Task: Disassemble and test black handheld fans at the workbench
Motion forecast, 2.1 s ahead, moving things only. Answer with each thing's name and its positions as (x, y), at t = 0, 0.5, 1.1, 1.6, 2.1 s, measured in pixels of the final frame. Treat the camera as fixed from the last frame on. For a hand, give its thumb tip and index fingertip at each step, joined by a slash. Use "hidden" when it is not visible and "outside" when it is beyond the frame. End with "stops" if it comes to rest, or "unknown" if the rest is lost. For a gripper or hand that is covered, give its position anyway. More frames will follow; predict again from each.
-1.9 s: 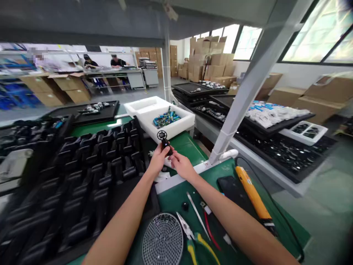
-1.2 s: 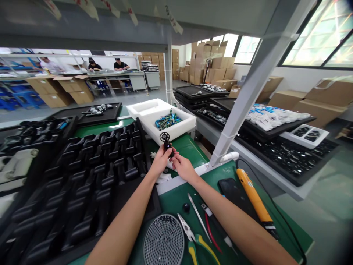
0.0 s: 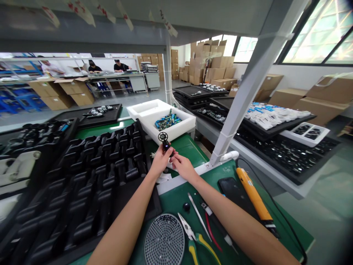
black handheld fan with blue battery: (165, 144) (154, 145) (151, 171) (159, 175) (154, 171)
clear plastic fan blade rotor: hidden hidden (155, 150) (159, 153) (164, 158)
left hand: (174, 147)/(171, 145) (154, 140)/(160, 144) (146, 160)/(162, 183) (154, 164)/(170, 199) (148, 160)/(165, 184)
right hand: (173, 158)/(171, 164) (169, 161)/(168, 167) (163, 182)/(144, 178) (161, 169)/(153, 148) (169, 165)/(160, 149)

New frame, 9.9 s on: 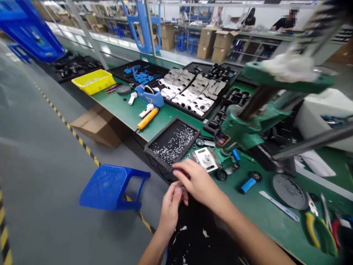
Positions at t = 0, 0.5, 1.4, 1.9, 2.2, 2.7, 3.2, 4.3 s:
clear plastic fan blade rotor: (219, 207) (172, 189) (220, 191) (279, 205) (285, 203) (301, 212) (305, 219) (308, 213)
metal tweezers: (327, 212) (327, 212) (327, 212) (327, 212) (327, 212) (327, 212) (327, 212) outside
left hand: (181, 188)/(187, 185) (169, 190)/(177, 181) (222, 196)/(218, 188) (285, 214)/(270, 202) (290, 212)/(279, 201) (301, 218)/(290, 209) (303, 229)/(293, 214) (312, 223)/(304, 203)
right hand: (178, 171)/(175, 166) (167, 141)/(169, 143) (229, 201)/(230, 200) (288, 215)/(294, 215) (293, 212)/(297, 211) (313, 221)/(315, 216) (319, 229)/(314, 225) outside

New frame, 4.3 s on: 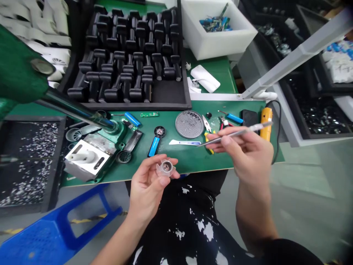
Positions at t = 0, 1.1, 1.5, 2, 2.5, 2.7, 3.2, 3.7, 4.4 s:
clear plastic fan blade rotor: (166, 168) (168, 172) (169, 172) (168, 174) (168, 177) (170, 177) (170, 176) (170, 174) (168, 165)
metal tweezers: (236, 134) (215, 170) (215, 171) (218, 179) (226, 186) (228, 184) (227, 185) (237, 183) (220, 121)
left hand: (169, 177)/(164, 158) (172, 182)/(166, 162) (176, 182)/(166, 163) (176, 184)/(163, 167) (178, 187)/(163, 169) (178, 187)/(165, 167) (179, 188)/(164, 167) (176, 183)/(167, 164) (172, 170)/(168, 153)
right hand: (222, 137)/(221, 134) (207, 172)/(206, 165) (207, 172)/(204, 167) (203, 181)/(203, 174) (207, 188)/(207, 179) (206, 187)/(206, 178) (210, 189)/(211, 179) (225, 182)/(221, 173) (219, 126)/(220, 117)

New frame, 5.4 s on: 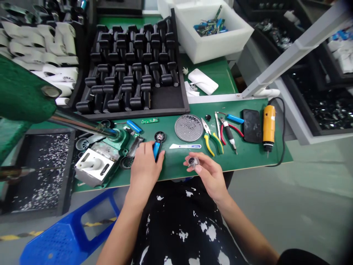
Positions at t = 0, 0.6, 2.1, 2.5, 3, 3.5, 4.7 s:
black handheld fan with blue battery: (158, 145) (169, 166) (184, 172) (174, 162) (175, 176) (178, 164) (178, 163)
clear plastic fan blade rotor: (193, 162) (192, 167) (186, 162) (172, 151) (174, 165) (176, 150) (177, 149)
left hand: (161, 152)/(156, 143) (178, 171)/(172, 156) (183, 176)/(182, 164) (169, 163)/(166, 150) (173, 168)/(173, 161) (173, 169)/(187, 157) (173, 164)/(188, 162)
right hand: (194, 167)/(191, 155) (192, 176)/(195, 160) (186, 172)/(190, 154) (177, 181)/(177, 166) (173, 197)/(175, 185) (177, 181)/(178, 174) (178, 179)/(177, 171)

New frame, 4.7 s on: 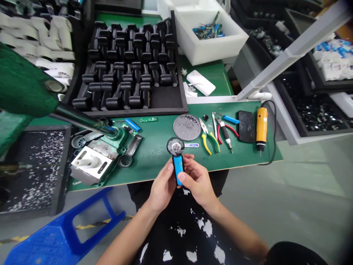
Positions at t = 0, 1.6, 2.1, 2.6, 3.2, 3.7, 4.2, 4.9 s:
black handheld fan with blue battery: (178, 160) hidden hidden (166, 148) (166, 149) (178, 166) (177, 169) (176, 174)

